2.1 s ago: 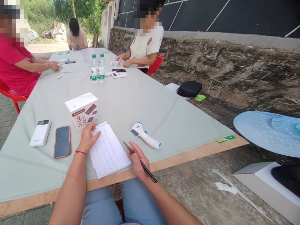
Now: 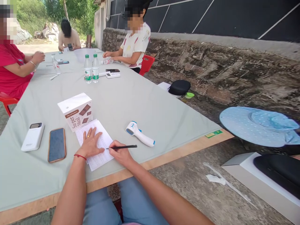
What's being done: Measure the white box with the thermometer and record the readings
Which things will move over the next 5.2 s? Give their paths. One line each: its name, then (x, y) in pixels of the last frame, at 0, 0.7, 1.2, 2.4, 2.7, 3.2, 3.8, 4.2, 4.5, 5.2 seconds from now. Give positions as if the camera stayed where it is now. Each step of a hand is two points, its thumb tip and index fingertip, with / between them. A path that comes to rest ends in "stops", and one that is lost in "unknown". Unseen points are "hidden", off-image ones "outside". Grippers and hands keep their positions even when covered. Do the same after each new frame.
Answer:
white Super Meal box: (76, 112) (76, 112) (76, 112) (76, 112) (76, 112) (76, 112) (76, 112) (76, 112) (76, 112) (70, 108)
left hand: (103, 151)/(102, 134) (103, 151)/(101, 134) (103, 151)/(101, 134) (103, 151)/(101, 134) (103, 151)/(102, 134) (103, 151)/(102, 134) (104, 151)/(102, 134) (104, 151)/(102, 134) (87, 133)/(86, 129) (76, 123)/(60, 118)
right hand: (111, 149)/(111, 151) (111, 150)/(111, 151) (111, 149)/(112, 151) (111, 149)/(112, 151) (111, 149)/(113, 150) (112, 149)/(113, 151) (112, 149)/(113, 150) (117, 140)/(110, 137) (122, 135)/(111, 131) (138, 139)/(137, 131)

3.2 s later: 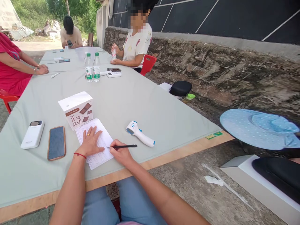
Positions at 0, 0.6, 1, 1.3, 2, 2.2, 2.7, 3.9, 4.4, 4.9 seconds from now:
white Super Meal box: (77, 111) (77, 111) (77, 111) (77, 111) (70, 106) (79, 115) (95, 121) (88, 117) (69, 113) (76, 112)
white and blue infrared thermometer: (140, 134) (140, 134) (140, 134) (140, 134) (135, 131) (133, 130) (108, 142) (116, 146) (128, 130) (135, 128)
black pen: (122, 146) (123, 146) (118, 149) (117, 142) stops
left hand: (103, 150)/(102, 133) (103, 150)/(102, 133) (103, 150)/(102, 133) (87, 131)/(86, 128) (76, 121)/(60, 116) (78, 123)/(71, 119) (90, 127)/(83, 123) (86, 125)/(77, 121) (74, 122)/(62, 118) (73, 125)/(64, 121)
right hand: (111, 148)/(113, 150) (112, 148)/(113, 150) (117, 139)/(110, 136) (122, 134)/(111, 130) (138, 138)/(137, 131) (127, 139)/(128, 134) (103, 146)/(104, 150) (110, 154)/(107, 157) (126, 139)/(127, 127) (135, 134)/(138, 129)

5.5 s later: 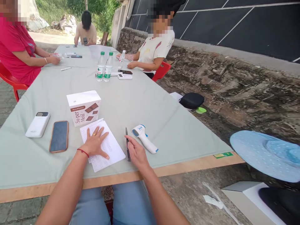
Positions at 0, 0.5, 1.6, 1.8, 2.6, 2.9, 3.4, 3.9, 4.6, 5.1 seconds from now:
black pen: (127, 144) (135, 155) (128, 152) (128, 153) (129, 152) (130, 153) (129, 153) (129, 153) (131, 152) (135, 154)
right hand: (129, 142)/(124, 136) (128, 151)/(123, 144) (114, 155)/(115, 156) (114, 155)/(116, 156) (115, 155)/(117, 157) (116, 154)/(117, 156) (115, 155)/(117, 156) (116, 155)/(117, 156) (116, 154)/(117, 155) (118, 152)/(118, 153)

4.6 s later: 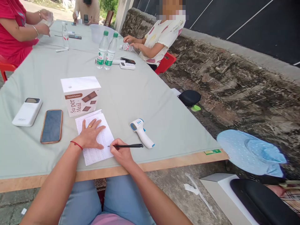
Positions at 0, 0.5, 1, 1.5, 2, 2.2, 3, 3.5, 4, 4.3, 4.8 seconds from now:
white Super Meal box: (81, 96) (81, 96) (79, 98) (80, 96) (98, 115) (99, 115) (101, 116) (71, 92) (78, 96) (82, 97) (82, 97)
white and blue infrared thermometer: (142, 133) (142, 133) (142, 133) (137, 128) (122, 132) (115, 123) (116, 124) (121, 143) (131, 125) (140, 127) (143, 134)
black pen: (126, 146) (131, 148) (116, 139) stops
left hand: (102, 149)/(105, 128) (101, 142)/(103, 128) (78, 109)/(60, 98) (78, 109)/(63, 99) (89, 117)/(84, 110) (91, 118)/(85, 111) (92, 119)/(85, 111) (75, 108)/(63, 99) (75, 108)/(64, 100) (72, 110)/(67, 112) (106, 143)/(103, 125)
right hand: (112, 147)/(112, 148) (113, 144)/(113, 146) (125, 133)/(112, 127) (136, 134)/(137, 130) (112, 136)/(110, 140) (107, 127)/(105, 133) (107, 128)/(105, 133) (107, 148)/(102, 149) (124, 134)/(125, 123) (139, 133)/(143, 129) (117, 138)/(117, 134)

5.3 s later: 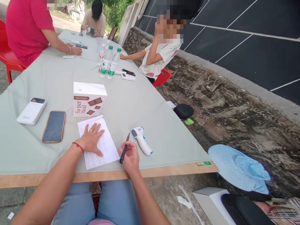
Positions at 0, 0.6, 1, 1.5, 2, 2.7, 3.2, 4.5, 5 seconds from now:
black pen: (125, 149) (132, 158) (128, 159) (128, 159) (128, 159) (129, 159) (129, 159) (131, 160) (117, 143)
left hand: (103, 155)/(105, 132) (106, 155)/(107, 134) (106, 156)/(106, 133) (106, 157)/(106, 133) (105, 157)/(105, 132) (105, 157)/(106, 133) (105, 157)/(105, 133) (106, 157)/(105, 133) (78, 115)/(69, 104)
right hand: (120, 148)/(123, 143) (115, 155)/(114, 154) (112, 156)/(112, 158) (112, 157)/(112, 159) (112, 157)/(113, 159) (113, 157)/(113, 159) (113, 156)/(114, 159) (115, 155)/(115, 158) (122, 137)/(111, 131)

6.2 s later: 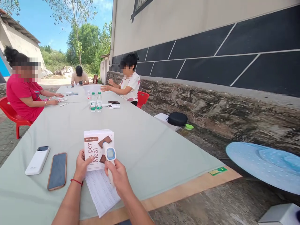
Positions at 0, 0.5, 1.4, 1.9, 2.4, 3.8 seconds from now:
white Super Meal box: (99, 149) (100, 150) (95, 145) (80, 142) (83, 141) (83, 141)
white and blue infrared thermometer: (110, 157) (110, 156) (110, 159) (121, 158) (143, 164) (145, 174)
black pen: (122, 175) (122, 175) (122, 175) (122, 175) (122, 175) (137, 191)
left hand: (93, 156)/(89, 150) (94, 156)/(90, 150) (91, 154)/(86, 148) (82, 150)/(71, 146) (78, 151)/(72, 149) (118, 201)/(114, 169)
right hand: (106, 160)/(107, 168) (105, 157)/(106, 164) (105, 165)/(106, 169) (121, 167)/(121, 155) (145, 170)/(147, 165) (131, 193)/(131, 183)

